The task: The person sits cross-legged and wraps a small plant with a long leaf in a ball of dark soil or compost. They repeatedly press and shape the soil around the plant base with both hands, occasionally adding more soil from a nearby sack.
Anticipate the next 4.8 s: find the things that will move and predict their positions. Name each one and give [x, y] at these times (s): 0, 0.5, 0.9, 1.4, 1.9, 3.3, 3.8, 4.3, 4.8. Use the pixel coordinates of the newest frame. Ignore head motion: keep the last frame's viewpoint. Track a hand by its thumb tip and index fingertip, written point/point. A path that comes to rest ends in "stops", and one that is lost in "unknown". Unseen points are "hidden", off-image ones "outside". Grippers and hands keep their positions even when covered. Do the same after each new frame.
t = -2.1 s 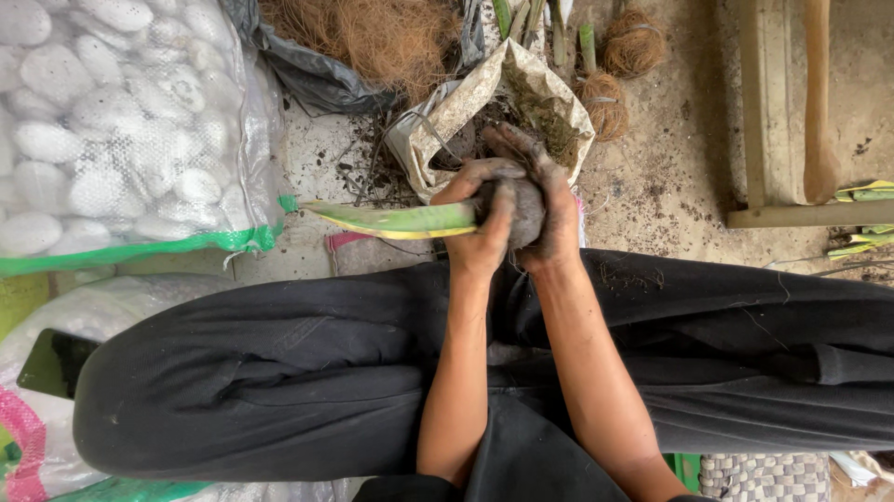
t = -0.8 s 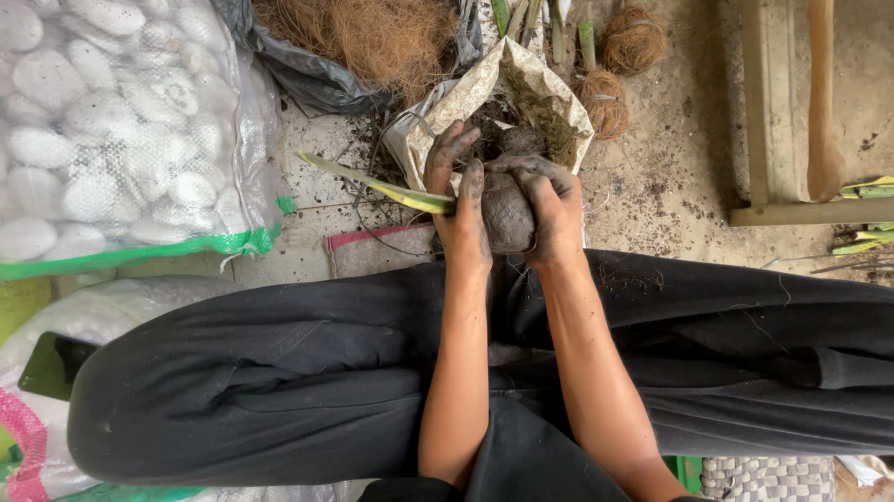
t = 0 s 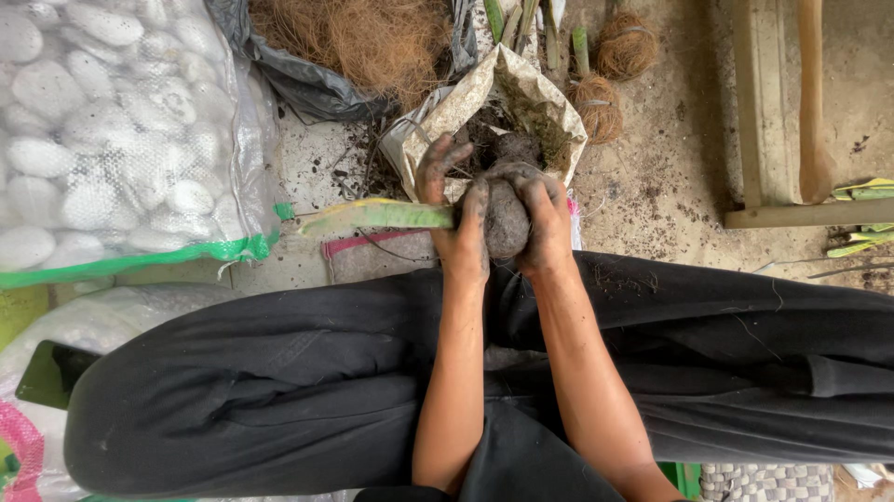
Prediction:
soil ball with long-leaf plant: [501, 219] [498, 221] [498, 207] [484, 208] [493, 205] [488, 193] [486, 176] [489, 141] [478, 163]
left hand: [481, 184]/[456, 148] [474, 192]/[478, 179] [470, 171]/[466, 157] [467, 187]/[453, 161] [467, 175]/[466, 155] [457, 161]/[457, 153] [457, 146]/[452, 142] [469, 104]/[476, 93] [462, 128]/[467, 125]
right hand: [524, 173]/[504, 169] [550, 167]/[508, 145] [522, 185]/[506, 167] [508, 172]/[484, 149] [514, 173]/[498, 143] [518, 159]/[494, 135] [520, 139]/[506, 119] [522, 111]/[504, 100] [506, 128]/[494, 120]

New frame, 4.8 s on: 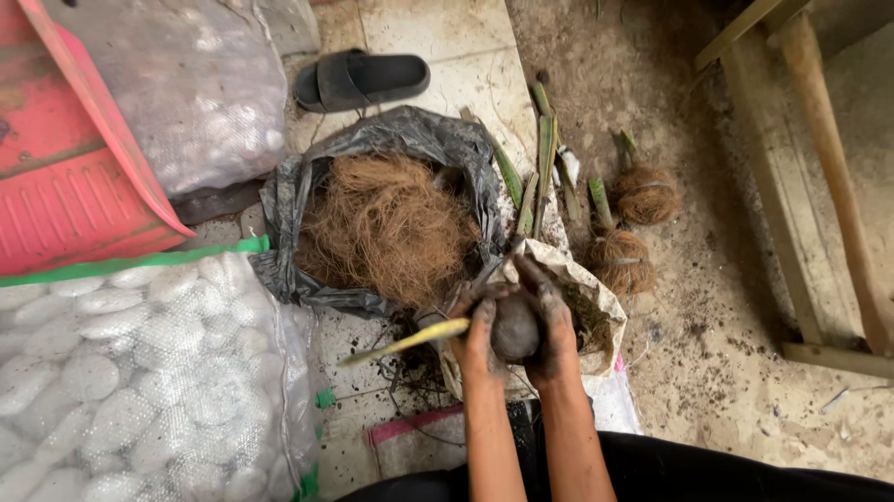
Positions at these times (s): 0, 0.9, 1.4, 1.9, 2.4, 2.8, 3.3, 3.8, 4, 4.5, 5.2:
soil ball with long-leaf plant: [513, 328] [519, 330] [520, 351] [542, 380] [522, 364] [530, 367] [524, 379] [504, 372] [518, 383] [509, 376] [515, 381]
left hand: [494, 300]/[498, 292] [490, 307]/[492, 288] [477, 328]/[496, 312] [515, 357]/[520, 340] [509, 345]/[497, 322] [533, 364]/[493, 322] [497, 349]/[504, 342] [472, 349]/[485, 335] [498, 360]/[495, 339] [474, 352]/[487, 336] [478, 354]/[495, 343]
right hand: [538, 294]/[523, 275] [542, 319]/[534, 273] [538, 338]/[525, 285] [553, 333]/[520, 311] [527, 361]/[515, 309] [546, 347]/[532, 322] [548, 340]/[518, 316] [522, 367]/[506, 331] [537, 341]/[504, 327] [518, 367]/[509, 329] [523, 377]/[514, 328]

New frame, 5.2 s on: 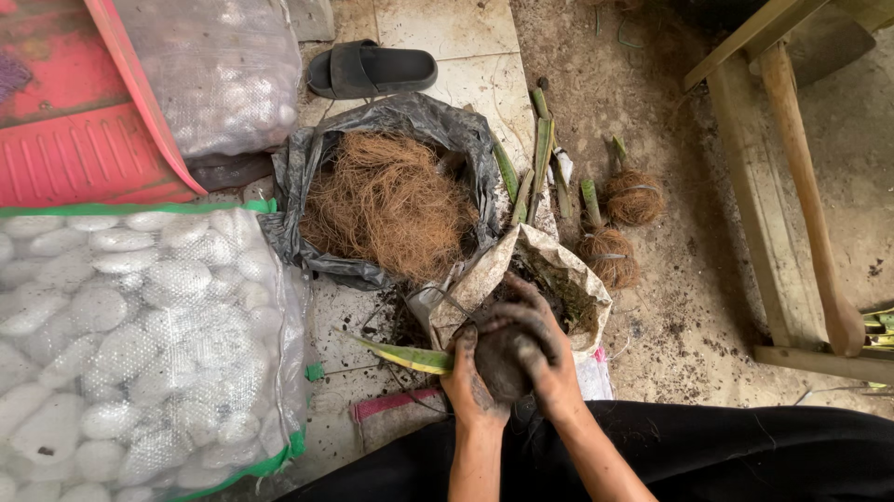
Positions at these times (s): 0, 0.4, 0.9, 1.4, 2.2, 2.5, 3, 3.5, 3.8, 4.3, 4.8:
soil ball with long-leaf plant: [501, 363] [515, 372] [508, 369] [500, 356] [513, 350] [511, 362] [517, 361] [509, 358] [523, 369] [506, 356] [516, 347]
left hand: [467, 337]/[483, 329] [486, 347]/[457, 302] [486, 346]/[495, 328] [463, 328]/[483, 320] [491, 332]/[488, 308] [487, 335]/[491, 323] [495, 327]/[499, 318] [466, 325]/[468, 307] [500, 342]/[506, 330] [472, 329]/[485, 314] [510, 338]/[491, 308]
right hand: [510, 353]/[504, 310] [523, 340]/[500, 333] [525, 331]/[502, 300] [511, 344]/[507, 302] [524, 324]/[505, 303] [533, 331]/[512, 288] [546, 327]/[520, 283] [533, 346]/[513, 325] [543, 330]/[508, 296] [535, 358]/[506, 318] [522, 339]/[523, 287]

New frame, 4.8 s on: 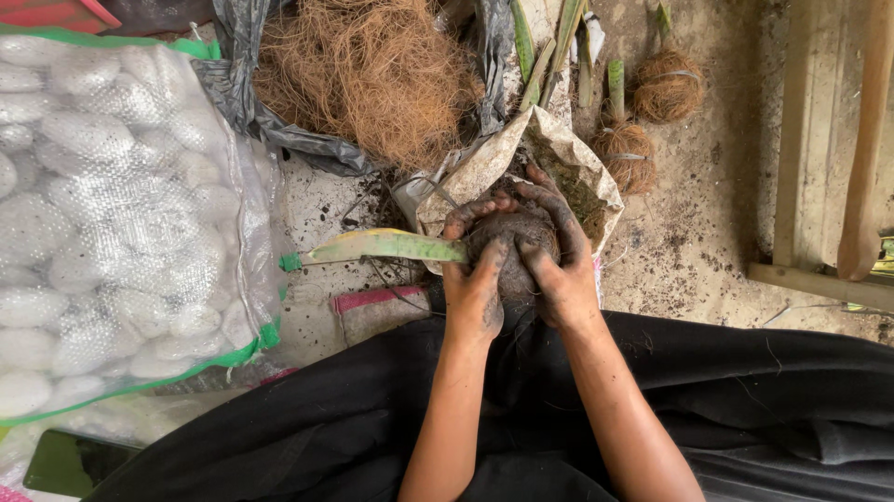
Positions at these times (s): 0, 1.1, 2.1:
left hand: [504, 242]/[486, 208] [467, 232]/[478, 229] [480, 237]/[494, 223]
right hand: [518, 245]/[525, 186] [536, 227]/[509, 205] [536, 244]/[508, 206]

